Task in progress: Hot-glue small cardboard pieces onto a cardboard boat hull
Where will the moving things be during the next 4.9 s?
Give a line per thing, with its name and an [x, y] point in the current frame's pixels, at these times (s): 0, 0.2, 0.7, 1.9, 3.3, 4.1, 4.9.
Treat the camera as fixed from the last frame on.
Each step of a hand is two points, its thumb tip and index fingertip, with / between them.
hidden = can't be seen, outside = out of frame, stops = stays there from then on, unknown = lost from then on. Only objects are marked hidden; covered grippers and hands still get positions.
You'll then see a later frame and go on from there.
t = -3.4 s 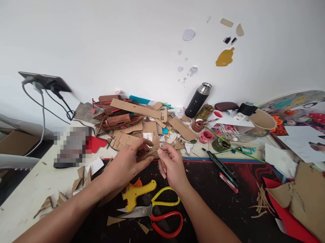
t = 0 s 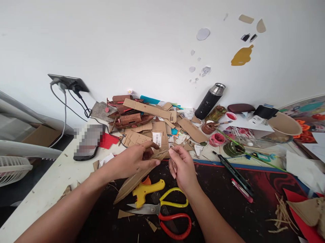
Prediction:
cardboard boat hull: [139, 175] [137, 176] [137, 178] [152, 154] [152, 154] [152, 152] [150, 151]
left hand: [162, 160]/[159, 153] [161, 159]/[156, 156] [163, 160]/[160, 155] [162, 154]/[159, 153] [163, 153]/[156, 157] [161, 152]/[156, 157] [159, 151]/[155, 155]

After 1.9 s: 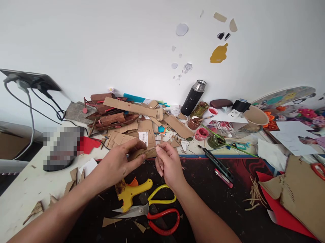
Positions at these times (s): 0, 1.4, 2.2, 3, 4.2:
right hand: [156, 145]/[157, 152] [152, 148]/[154, 152] [152, 148]/[153, 152] [152, 147]/[153, 151] [145, 156]/[146, 156]

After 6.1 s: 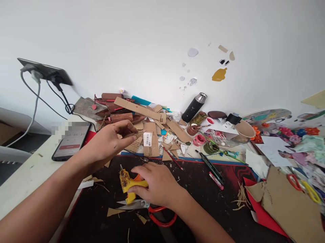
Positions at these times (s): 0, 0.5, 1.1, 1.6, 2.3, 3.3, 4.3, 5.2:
cardboard boat hull: [128, 136] [125, 135] [124, 131] [130, 131] [135, 137] [135, 138] stops
yellow hot glue gun: [131, 184] [130, 187] [132, 182] [164, 157] [163, 155] [168, 154] stops
left hand: [139, 136]/[135, 136] [137, 137]/[134, 137] [135, 133]/[133, 133] [139, 134]/[136, 133] [144, 139]/[142, 137] [145, 141]/[142, 138] stops
right hand: [126, 190]/[132, 173] [134, 197]/[134, 180] [137, 191]/[133, 178] [160, 157]/[156, 166] [157, 155]/[156, 171] [162, 154]/[158, 170] [164, 154]/[161, 173] [162, 156]/[158, 171]

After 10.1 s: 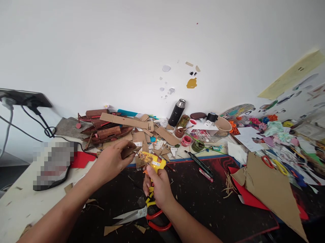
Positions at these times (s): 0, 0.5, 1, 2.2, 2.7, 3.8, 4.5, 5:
cardboard boat hull: [126, 152] [126, 152] [126, 153] [127, 153] [128, 153] [127, 153] [121, 148] [121, 148]
yellow hot glue gun: [154, 163] [155, 163] [158, 162] [158, 162] [155, 163] [159, 161] [149, 171] [131, 187]
left hand: [134, 153]/[133, 150] [134, 153]/[134, 150] [135, 152]/[133, 151] [134, 153]/[134, 151] [133, 154]/[133, 151] [134, 153]/[133, 152] [131, 147]/[128, 147] [131, 148]/[129, 149]
right hand: [148, 164]/[144, 175] [148, 164]/[145, 175] [152, 163]/[151, 176] [152, 163]/[147, 172] [149, 165]/[145, 175] [154, 162]/[151, 175] [141, 175]/[142, 182] [121, 198]/[130, 203]

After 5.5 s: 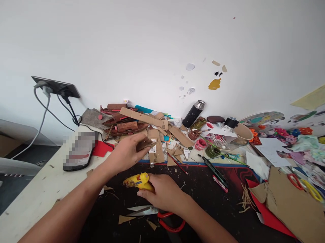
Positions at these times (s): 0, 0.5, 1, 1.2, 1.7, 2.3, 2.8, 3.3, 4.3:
cardboard boat hull: [142, 145] [143, 147] [138, 161] [140, 166] [142, 172] [142, 175] [138, 179] [144, 184] [154, 179]
left hand: [151, 146]/[148, 148] [152, 148]/[150, 148] [156, 149]/[155, 150] [160, 153]/[158, 154] [164, 157]/[159, 159] [166, 158]/[160, 159] [166, 152]/[162, 154] [170, 154]/[164, 155] [169, 158]/[167, 152]
right hand: [137, 193]/[145, 187] [152, 177]/[150, 179] [164, 147]/[161, 153] [168, 149]/[164, 153] [167, 152]/[163, 155] [169, 152]/[165, 157] [168, 153]/[164, 157] [168, 153]/[164, 159] [171, 149]/[169, 154]

